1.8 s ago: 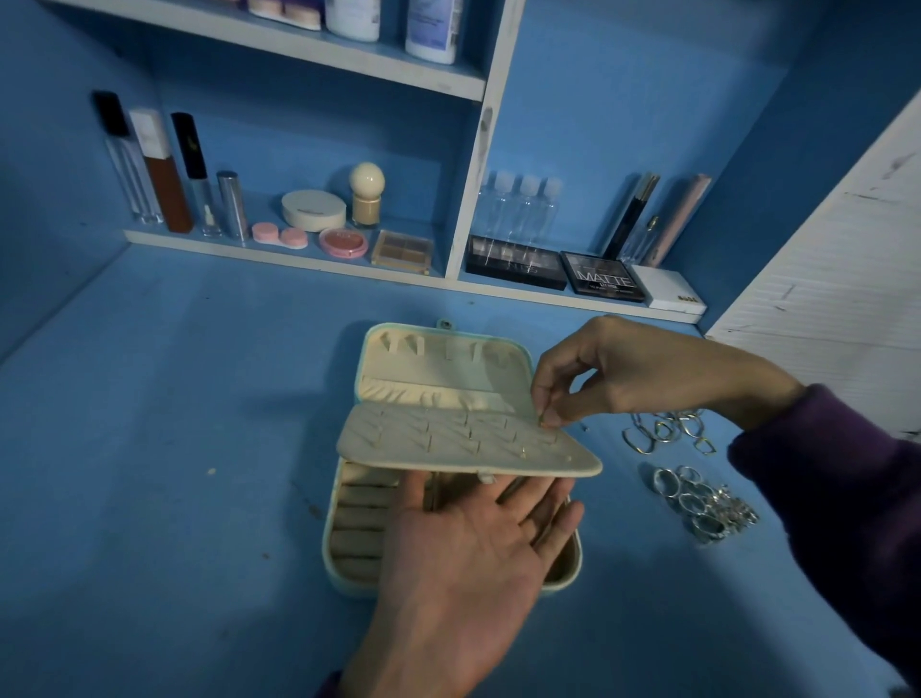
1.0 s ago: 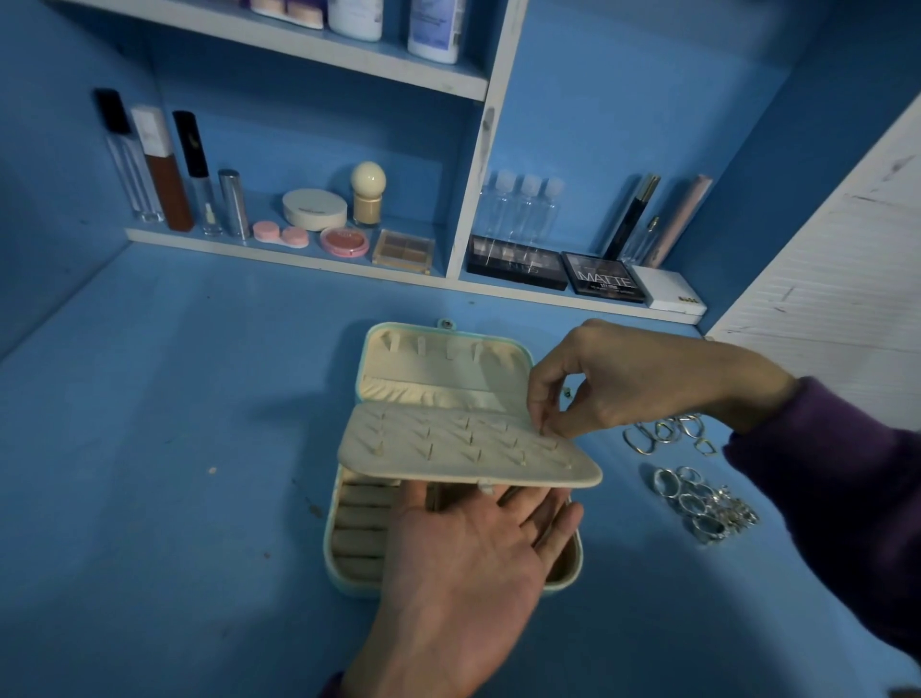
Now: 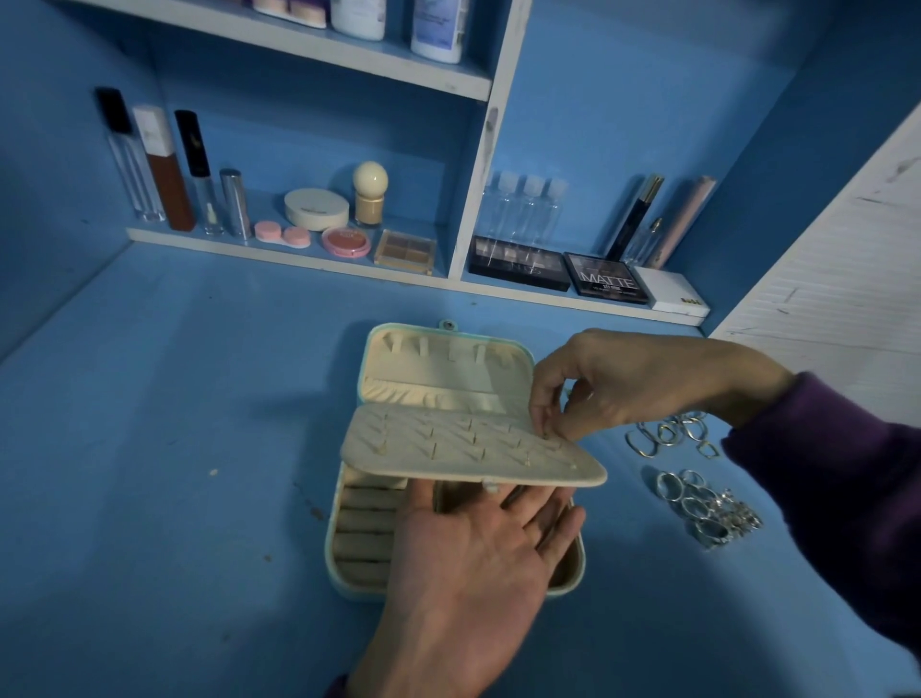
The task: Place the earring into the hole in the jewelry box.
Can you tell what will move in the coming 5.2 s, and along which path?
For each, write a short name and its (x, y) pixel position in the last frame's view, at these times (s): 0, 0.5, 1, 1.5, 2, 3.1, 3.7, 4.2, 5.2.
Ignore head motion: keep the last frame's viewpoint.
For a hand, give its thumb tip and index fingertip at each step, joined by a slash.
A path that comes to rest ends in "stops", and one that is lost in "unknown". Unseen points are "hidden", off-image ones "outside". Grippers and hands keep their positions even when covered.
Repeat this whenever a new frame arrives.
cream earring panel of the jewelry box: (469, 445) (471, 375) (465, 354) (462, 353) (456, 354) (455, 357) (455, 356) (456, 357) (459, 346)
black stud earring: hidden hidden (589, 472) (589, 472) (589, 472) (590, 477) (598, 457) (575, 445) (392, 398)
left hand: (447, 442)/(550, 438) (449, 394)/(560, 404) (444, 361)/(469, 349) (372, 337)/(392, 325) (373, 338)/(385, 320) (371, 338)/(380, 316) (371, 337)/(378, 313) (370, 336)/(379, 312) (373, 330)/(380, 306)
right hand: (544, 431)/(533, 437) (576, 403)/(550, 379) (556, 372)/(545, 368) (551, 371)/(532, 361) (603, 377)/(586, 376) (594, 482)/(584, 469) (605, 462)/(606, 465) (585, 455)/(571, 447) (386, 389)/(390, 391)

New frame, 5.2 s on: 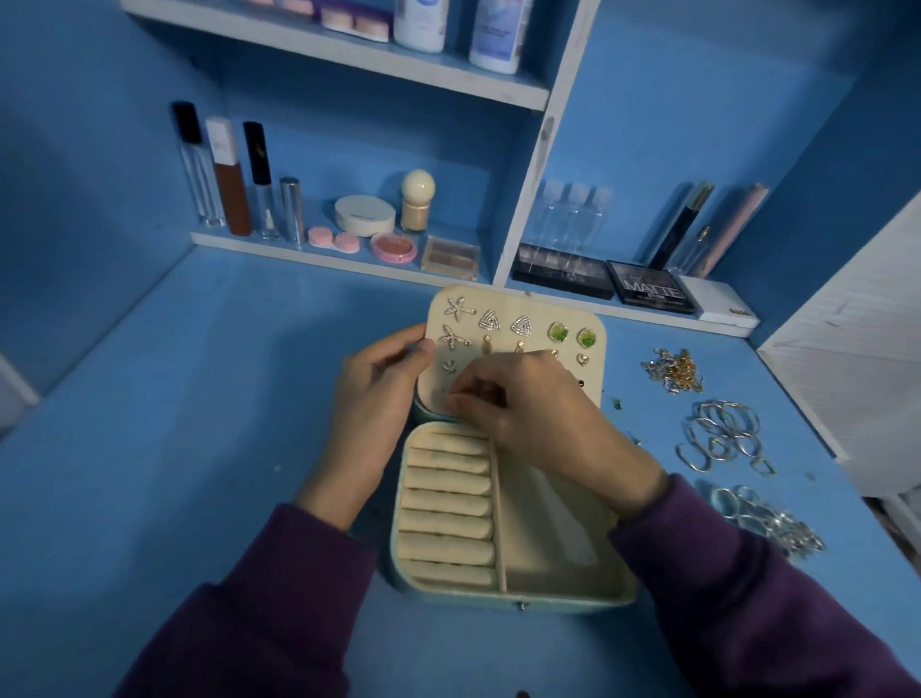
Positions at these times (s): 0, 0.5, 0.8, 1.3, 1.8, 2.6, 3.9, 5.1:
cream earring panel of the jewelry box: (514, 353) (518, 353) (509, 356) (504, 363) (505, 364) (507, 363) (507, 363) (531, 385)
left hand: (428, 335)/(438, 312) (426, 336)/(435, 305) (423, 340)/(430, 314) (421, 346)/(426, 312) (423, 347)/(425, 312) (422, 345)/(426, 309) (426, 347)/(432, 312) (448, 401)/(433, 373)
right hand: (441, 393)/(443, 396) (434, 384)/(441, 379) (458, 384)/(444, 383) (614, 347)/(605, 352) (642, 399)/(628, 398) (624, 397)/(615, 399) (641, 434)/(634, 432) (598, 354)/(588, 351)

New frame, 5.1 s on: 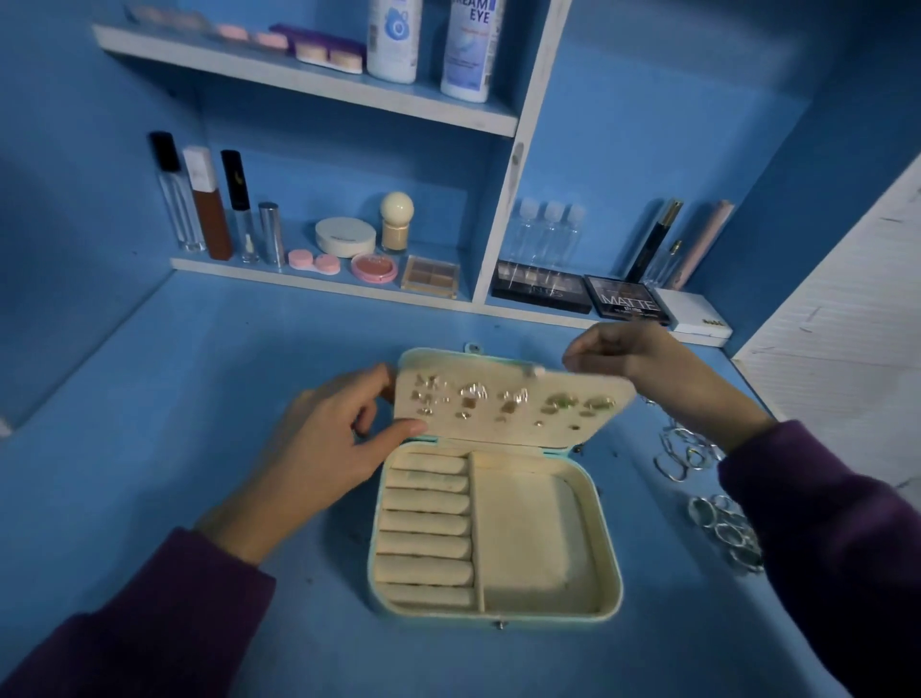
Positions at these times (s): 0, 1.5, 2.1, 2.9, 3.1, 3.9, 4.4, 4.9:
cream earring panel of the jewelry box: (507, 403) (507, 473) (508, 475) (508, 472) (509, 447) (488, 380) stops
left hand: (425, 421)/(410, 394) (407, 439)/(404, 439) (406, 439)/(402, 437) (407, 436)/(400, 435) (416, 426)/(405, 421) (404, 401)/(413, 360) stops
right hand: (574, 369)/(564, 367) (428, 420)/(422, 425) (420, 429)/(413, 433) (419, 431)/(413, 439) (448, 394)/(430, 389) (592, 342)/(557, 367) (605, 414)/(590, 414) (622, 463)/(612, 453)

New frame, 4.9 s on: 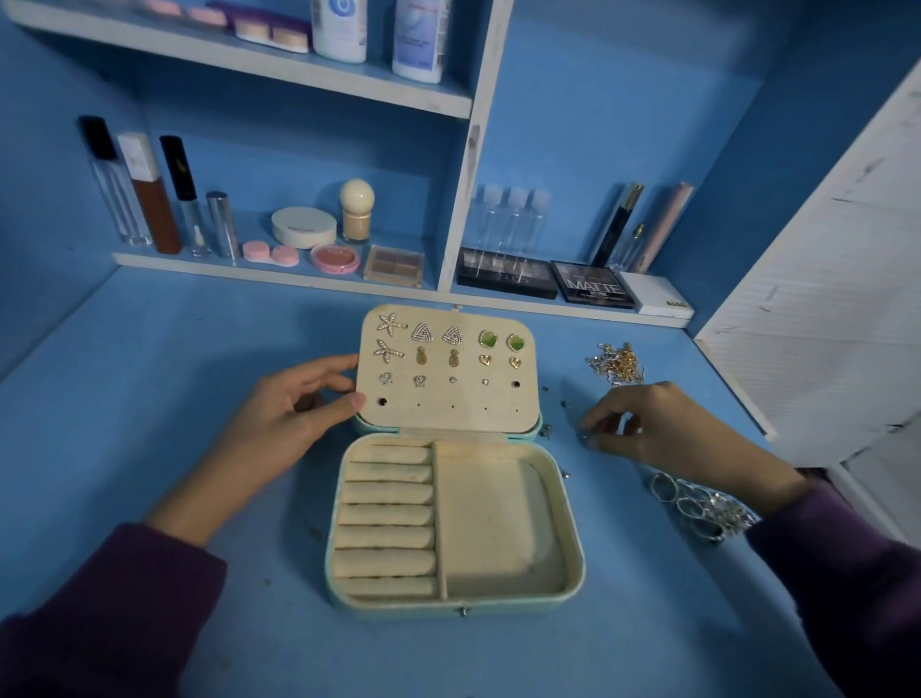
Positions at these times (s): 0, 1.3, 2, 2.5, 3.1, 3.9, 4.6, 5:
small silver crystal stud earring: (583, 438) (422, 404) stops
tiny earring back: (563, 404) (563, 404) (563, 404) (563, 404) (563, 404) (562, 401) (563, 420) (564, 424)
right hand: (588, 444)/(578, 436) (427, 408)/(422, 406) (423, 401)/(420, 399) (471, 371)/(453, 370) (576, 403)/(570, 400) (570, 404)/(564, 402) (571, 427)/(567, 423) (578, 421)/(572, 419)

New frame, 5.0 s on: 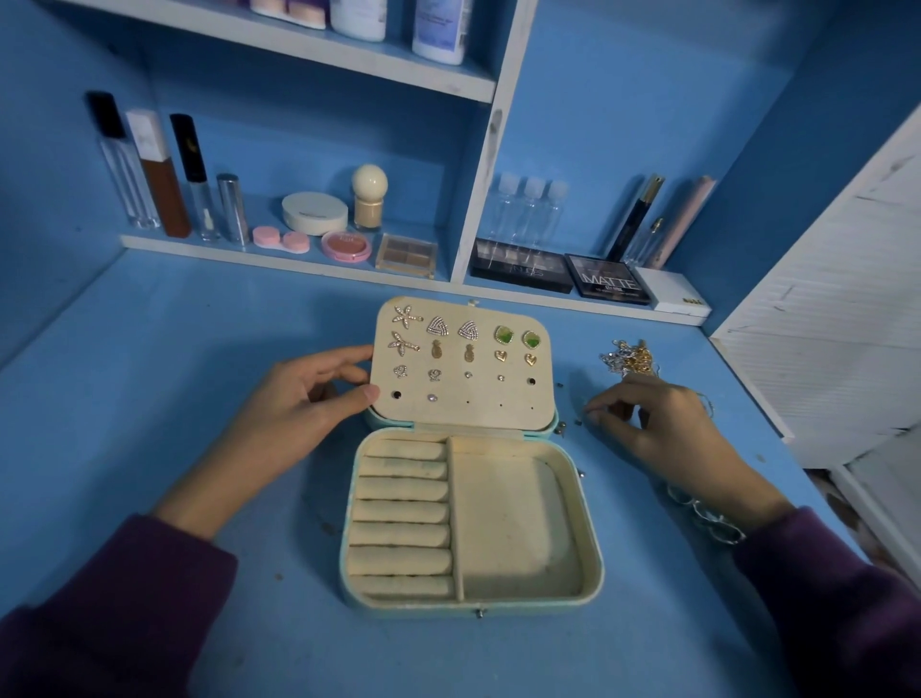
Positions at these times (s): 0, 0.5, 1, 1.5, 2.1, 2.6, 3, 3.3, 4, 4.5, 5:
tiny earring back: (578, 422) (578, 422) (577, 419) (573, 420) (573, 416) (571, 415) (570, 413) (571, 410) (574, 410) (573, 399) (570, 390)
left hand: (378, 387)/(390, 340) (377, 387)/(389, 339) (391, 381)/(393, 349) (394, 371)/(394, 353) (394, 373)/(396, 353) (394, 373)/(396, 351) (396, 374)/(397, 354) (396, 375)/(398, 353) (417, 387)/(395, 350) stops
right hand: (594, 419)/(587, 416) (584, 426)/(581, 425) (581, 423)/(576, 425) (582, 421)/(575, 425) (575, 416)/(577, 414) (570, 412)/(575, 412) (575, 411)/(572, 415) (576, 416)/(575, 416) (577, 408)/(574, 415) (577, 396)/(578, 398) (576, 387)/(576, 393)

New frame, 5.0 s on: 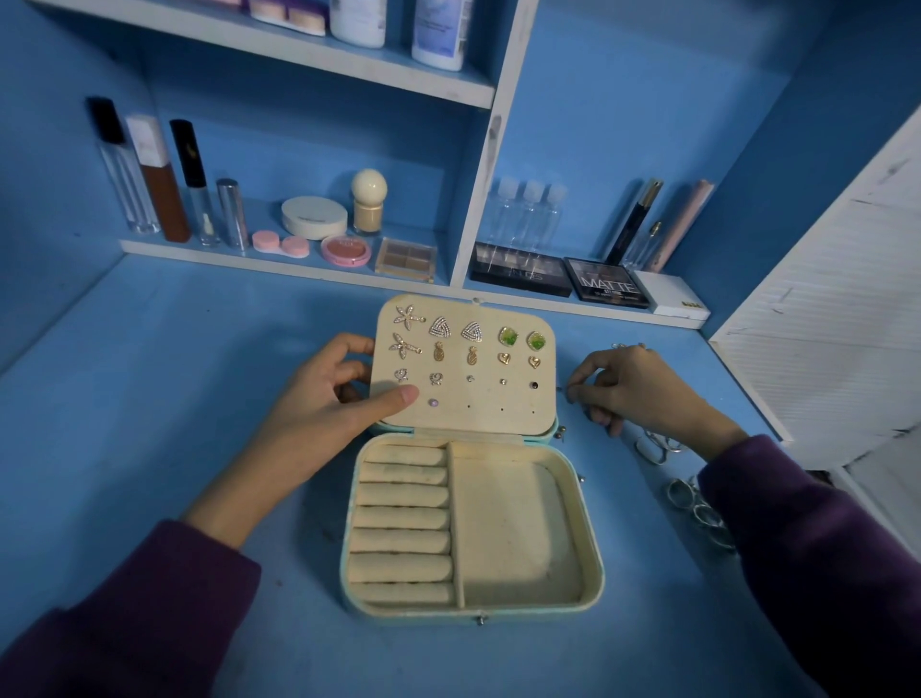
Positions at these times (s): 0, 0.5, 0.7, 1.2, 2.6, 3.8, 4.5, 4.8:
cream earring panel of the jewelry box: (465, 366) (463, 365) (463, 365) (469, 363) (498, 462) stops
tiny earring back: (570, 394) (573, 386) (573, 399) (572, 391) (438, 414) (432, 424) stops
left hand: (417, 395)/(398, 357) (415, 393)/(399, 357) (415, 393)/(397, 358) (436, 401)/(395, 355) (417, 439)/(421, 431) (420, 427)/(422, 428) stops
right hand: (575, 391)/(576, 397) (577, 386)/(581, 392) (572, 401)/(575, 401) (571, 391)/(575, 397) (437, 411)/(434, 418) (431, 426)/(427, 429) (436, 425)/(431, 437) (435, 424)/(427, 437)

